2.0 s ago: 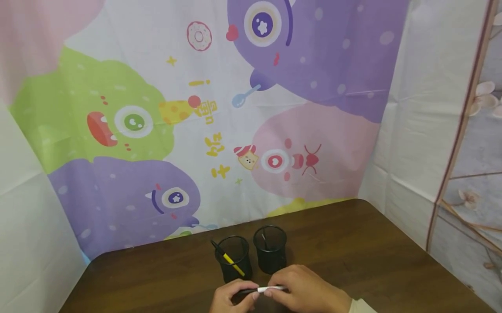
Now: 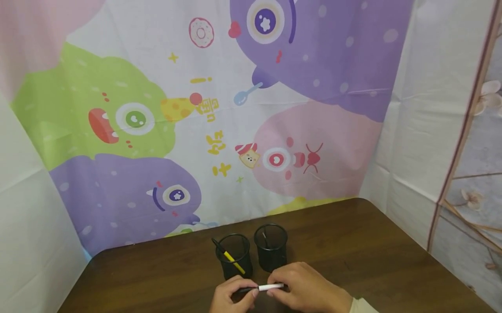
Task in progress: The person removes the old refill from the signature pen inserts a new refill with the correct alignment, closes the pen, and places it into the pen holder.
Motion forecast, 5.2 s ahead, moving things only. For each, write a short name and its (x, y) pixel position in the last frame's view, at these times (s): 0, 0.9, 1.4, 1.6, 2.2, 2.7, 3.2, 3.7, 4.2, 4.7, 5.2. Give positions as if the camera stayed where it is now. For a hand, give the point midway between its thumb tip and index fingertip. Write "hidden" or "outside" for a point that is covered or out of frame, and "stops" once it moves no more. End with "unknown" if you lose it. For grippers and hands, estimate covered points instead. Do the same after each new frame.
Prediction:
white pen barrel: (273, 286) (277, 280) (278, 278) (279, 277) (281, 274) (283, 273) (283, 273) (287, 273) (292, 274) (295, 274) (298, 275)
black pen grip section: (248, 290) (244, 287) (240, 287) (238, 287) stops
left hand: (256, 282) (254, 279) (252, 277) (250, 277) stops
right hand: (265, 285) (269, 278) (271, 275) (272, 275) (276, 271) (280, 270) (280, 271) (284, 272) (288, 272) (291, 272) (296, 272)

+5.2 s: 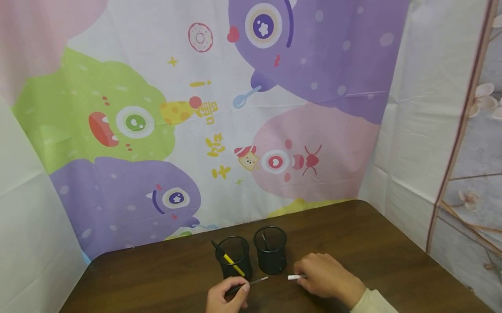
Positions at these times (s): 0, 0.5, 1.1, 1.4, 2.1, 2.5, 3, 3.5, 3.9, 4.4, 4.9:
right hand: (296, 274) (300, 275) (301, 276) (301, 276) (301, 277) (299, 275) (288, 272) (280, 269) (278, 271) (276, 275) (274, 276)

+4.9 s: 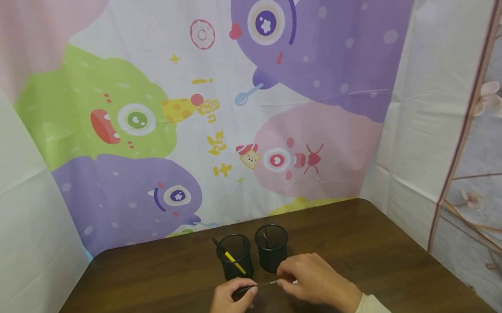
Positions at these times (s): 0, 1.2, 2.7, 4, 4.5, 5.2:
thin pen refill: (263, 284) (266, 287) (267, 285) (268, 282) (269, 279) (271, 278)

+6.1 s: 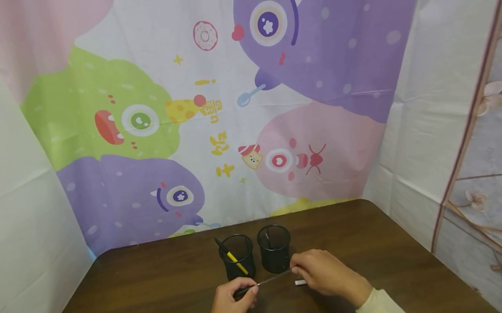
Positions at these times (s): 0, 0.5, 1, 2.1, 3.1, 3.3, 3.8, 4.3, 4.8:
thin pen refill: (276, 276) (275, 278) (272, 281) (266, 287) stops
right hand: (288, 266) (284, 270) (280, 275) (271, 280) (273, 280) (273, 279) (270, 274) (272, 266) (272, 255)

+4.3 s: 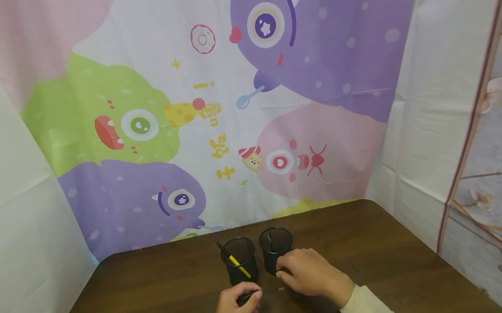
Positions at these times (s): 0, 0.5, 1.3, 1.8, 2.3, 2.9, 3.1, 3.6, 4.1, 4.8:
right hand: (275, 269) (274, 258) (270, 241) (266, 238) (264, 236) (260, 246) stops

